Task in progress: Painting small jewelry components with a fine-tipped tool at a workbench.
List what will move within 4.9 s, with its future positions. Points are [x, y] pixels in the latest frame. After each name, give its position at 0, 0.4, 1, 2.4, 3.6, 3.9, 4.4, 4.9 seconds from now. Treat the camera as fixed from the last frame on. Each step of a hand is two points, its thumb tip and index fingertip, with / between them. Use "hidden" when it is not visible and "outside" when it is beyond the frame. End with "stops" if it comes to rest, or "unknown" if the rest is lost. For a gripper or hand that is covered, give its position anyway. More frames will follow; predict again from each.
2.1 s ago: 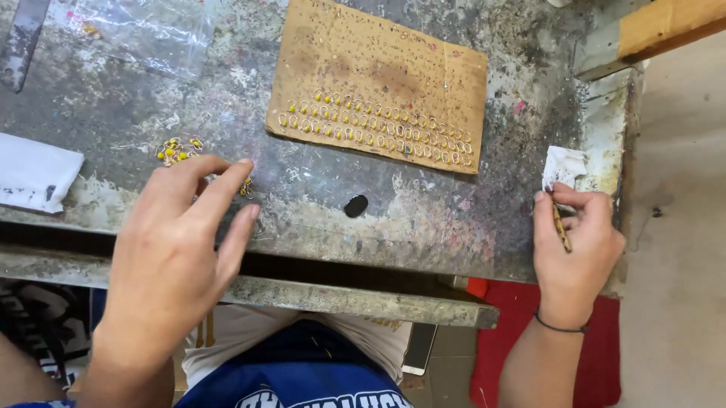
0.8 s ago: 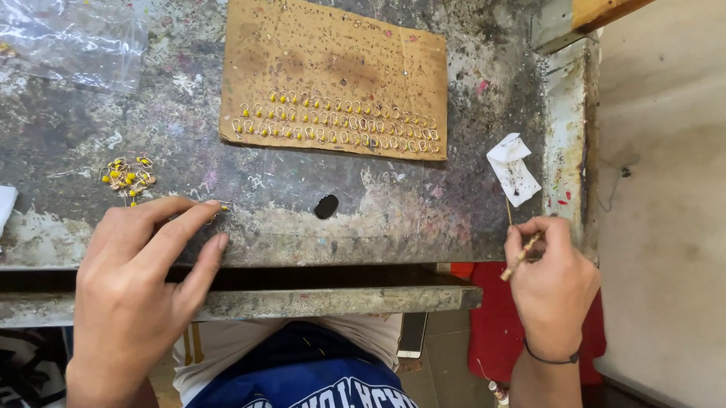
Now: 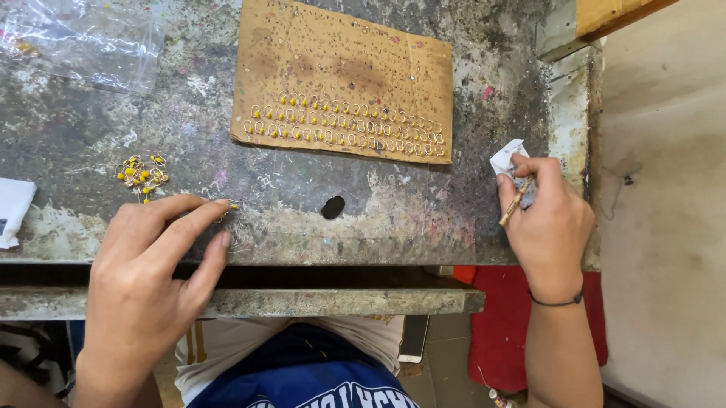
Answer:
fine-tipped painting tool with patterned handle: [516, 201] [536, 265] [472, 307] [468, 306] [470, 304] [469, 305] [469, 305] [478, 311]
small stained folded tissue: [512, 164] [505, 191] stops
left hand: [223, 229]/[222, 206] [216, 227]/[210, 199] [224, 196]/[225, 191] [230, 204]/[224, 202] [208, 206]/[204, 206] [220, 201]/[216, 198] [231, 184]/[231, 191] [245, 223]/[247, 226]
right hand: [508, 178]/[522, 176] [518, 223]/[530, 230] [454, 275]/[467, 285] [446, 278]/[461, 287] [448, 278]/[462, 286] [448, 277]/[462, 287] [448, 276]/[462, 285] [460, 285]/[478, 285]

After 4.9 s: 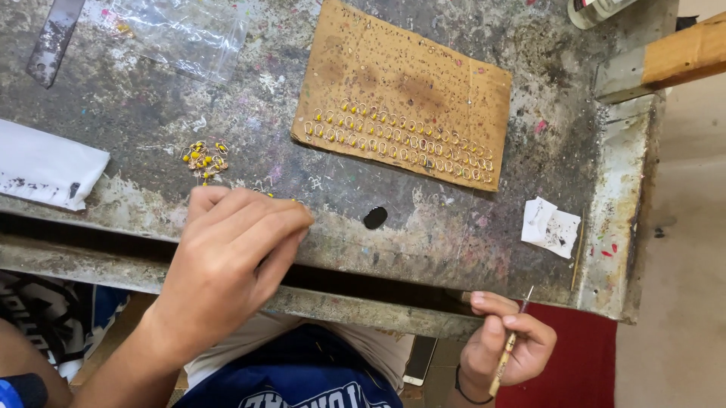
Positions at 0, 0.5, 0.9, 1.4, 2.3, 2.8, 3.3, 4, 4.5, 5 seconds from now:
fine-tipped painting tool with patterned handle: [509, 346] [463, 278] [448, 255] [445, 253] [416, 338] [396, 319] stops
left hand: [305, 222]/[308, 225] [317, 284]/[322, 285] [316, 281]/[321, 285] [315, 282]/[315, 286] [324, 287]/[316, 293] [332, 276]/[326, 283] stops
right hand: [494, 316]/[512, 319] [434, 253]/[435, 254] [420, 235]/[420, 237] [418, 234]/[419, 235] [391, 319]/[387, 315] [355, 294]/[371, 301] stops

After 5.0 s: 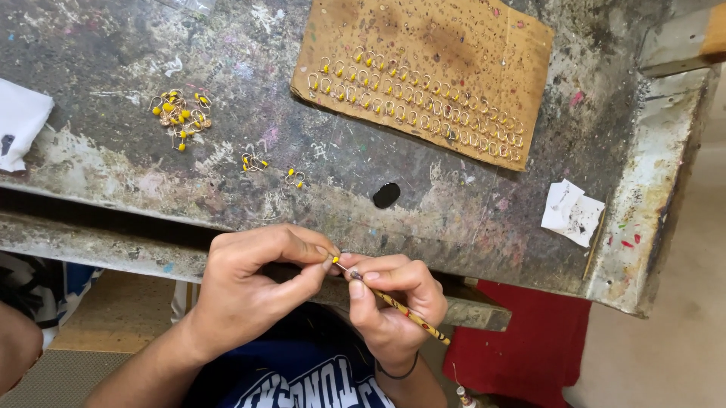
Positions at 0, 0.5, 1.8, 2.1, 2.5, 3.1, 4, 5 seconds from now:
fine-tipped painting tool with patterned handle: [397, 305] [400, 304] [397, 304] [397, 303] [397, 303] [397, 303] [397, 305] [445, 323]
right hand: [355, 276]/[372, 285] [359, 279]/[376, 285] [356, 278]/[372, 284] [356, 279]/[371, 282] [356, 279]/[373, 282] [356, 278]/[373, 283] [356, 279]/[372, 286] [404, 287]/[420, 291]

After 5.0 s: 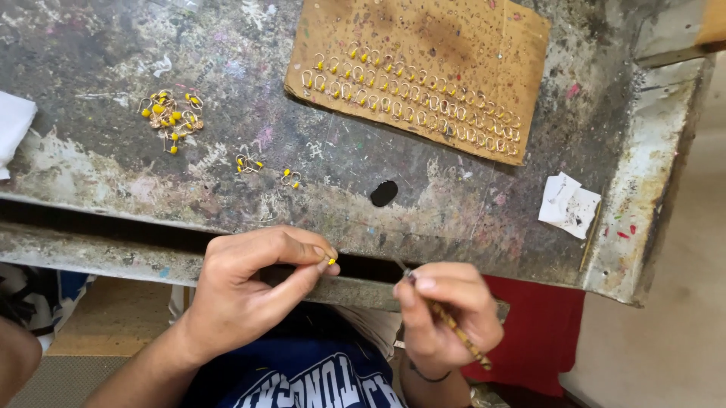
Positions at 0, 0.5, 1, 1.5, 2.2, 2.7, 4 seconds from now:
fine-tipped painting tool with patterned handle: [447, 320] [461, 241] [464, 242] [402, 311] [396, 300] stops
right hand: [405, 285]/[421, 288] [422, 206]/[424, 212] [424, 209]/[426, 213] [360, 287]/[383, 292] [353, 285]/[372, 285] stops

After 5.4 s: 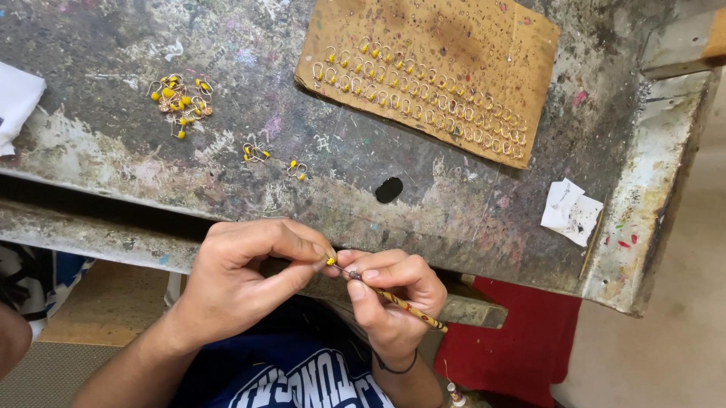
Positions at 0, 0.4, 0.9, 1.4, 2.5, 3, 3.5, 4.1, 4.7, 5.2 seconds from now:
fine-tipped painting tool with patterned handle: [395, 298] [395, 298] [405, 304] [442, 323] [576, 275] [553, 264] [565, 288] [490, 249] [471, 235] [468, 232]
gold earring with yellow bead: [330, 261] [331, 260] [330, 262] [369, 68] [356, 35] stops
gold earring with yellow bead: [294, 163] [294, 163] [294, 163] [294, 163] [294, 163] hidden hidden hidden [330, 270] [329, 260]
gold earring with yellow bead: [302, 176] [302, 176] [302, 176] [302, 176] [302, 176] [298, 167] hidden hidden [302, 198] [302, 198]
left hand: [322, 260]/[317, 267] [322, 259]/[317, 266] [322, 261]/[320, 266] [346, 58]/[360, 60] [343, 19]/[353, 23] [296, 183]/[289, 157] [306, 181]/[299, 179] [313, 196]/[322, 185] [322, 268]/[325, 269] [317, 260]/[317, 269]
right hand: [354, 283]/[371, 283] [354, 281]/[370, 281] [370, 286]/[385, 284] [397, 300]/[409, 300] [552, 229]/[568, 238] [545, 235]/[557, 237] [540, 248]/[557, 250] [454, 222]/[457, 228] [436, 212]/[439, 215] [435, 211]/[436, 213]

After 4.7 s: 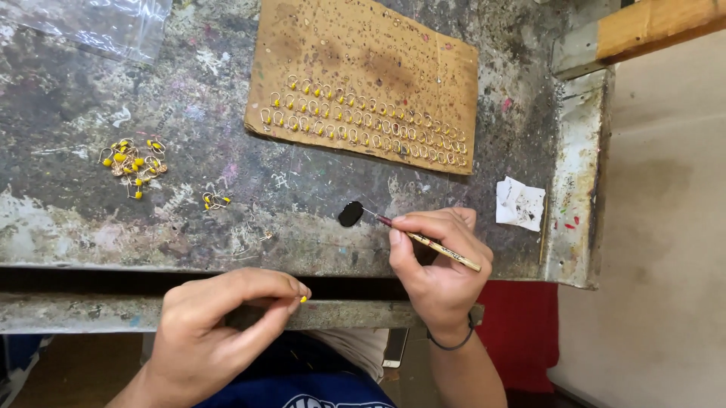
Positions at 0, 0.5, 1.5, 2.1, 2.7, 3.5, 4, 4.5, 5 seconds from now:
fine-tipped painting tool with patterned handle: [429, 243] [426, 240] [442, 337] [372, 325] [370, 324] [369, 324] [368, 324] [368, 324] [396, 328]
gold earring with yellow bead: [303, 299] [301, 289] [300, 289] [303, 285] stops
left hand: [295, 298]/[298, 298] [290, 291]/[291, 300] [289, 294]/[284, 302] [295, 285]/[287, 297] [298, 288]/[287, 297] stops
right hand: [395, 226]/[397, 229] [393, 225]/[395, 228] [415, 322]/[420, 313] [328, 303]/[349, 309] [325, 302]/[343, 307] [324, 301]/[341, 306] [322, 302]/[340, 305] [322, 301]/[340, 306] [356, 303]/[373, 304]

